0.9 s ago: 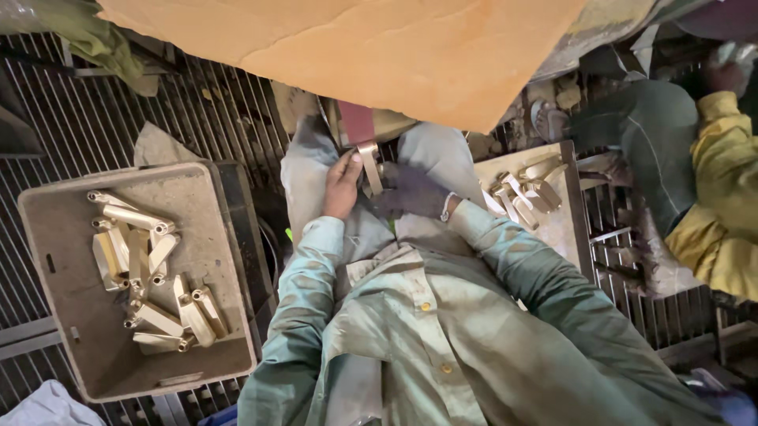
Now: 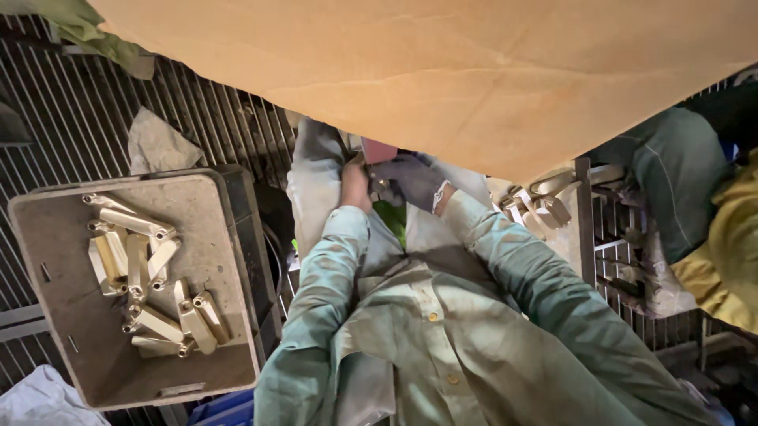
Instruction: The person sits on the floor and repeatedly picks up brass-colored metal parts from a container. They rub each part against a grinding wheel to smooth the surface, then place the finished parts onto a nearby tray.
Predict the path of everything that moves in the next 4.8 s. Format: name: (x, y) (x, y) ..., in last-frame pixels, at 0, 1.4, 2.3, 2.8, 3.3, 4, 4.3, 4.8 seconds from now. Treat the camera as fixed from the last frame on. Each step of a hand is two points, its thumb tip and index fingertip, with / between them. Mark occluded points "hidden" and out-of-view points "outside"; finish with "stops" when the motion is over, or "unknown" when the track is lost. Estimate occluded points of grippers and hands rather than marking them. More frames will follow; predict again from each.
brass lever handle: (377, 180) (389, 214) (378, 177) (380, 180) (381, 180) (381, 175) (378, 168) (395, 198)
left hand: (366, 148)/(378, 148) (384, 213)/(394, 193) (370, 175)/(376, 159) (370, 169)/(378, 165) (369, 155)/(379, 161) (371, 163)/(374, 155) (368, 162)/(369, 153) (374, 171)/(388, 164)
right hand: (377, 170)/(378, 181) (389, 253)/(382, 236) (382, 209)/(377, 182) (381, 214)/(381, 210) (381, 180)/(384, 195) (386, 208)/(386, 197) (385, 205)/(383, 178) (403, 236)/(387, 209)

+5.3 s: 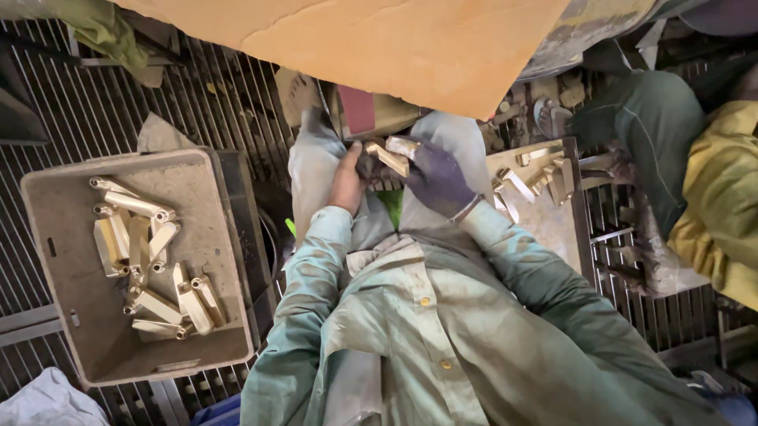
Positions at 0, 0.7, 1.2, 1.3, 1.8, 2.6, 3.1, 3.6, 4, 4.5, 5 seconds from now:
brass lever handle: (388, 159) (383, 131) (378, 140) (377, 142) (376, 141) (416, 177) (492, 165) (514, 196) hidden hidden hidden
left hand: (356, 145)/(374, 146) (362, 145)/(372, 142) (363, 147)/(375, 144) (363, 148)/(377, 149) (361, 148)/(380, 155) (361, 168)/(377, 159) (311, 177)/(317, 163) (305, 201)/(307, 194) (316, 204)/(305, 194) (280, 218)/(271, 214) (201, 284)/(181, 295)
right hand: (396, 169)/(392, 143) (389, 137)/(390, 118) (382, 105)/(384, 86) (382, 102)/(384, 86) (380, 117)/(373, 118) (421, 197)/(415, 169) (482, 180)/(493, 162) (531, 199)/(525, 195) (533, 179)/(522, 175) (403, 161)/(400, 150) (405, 161)/(402, 146)

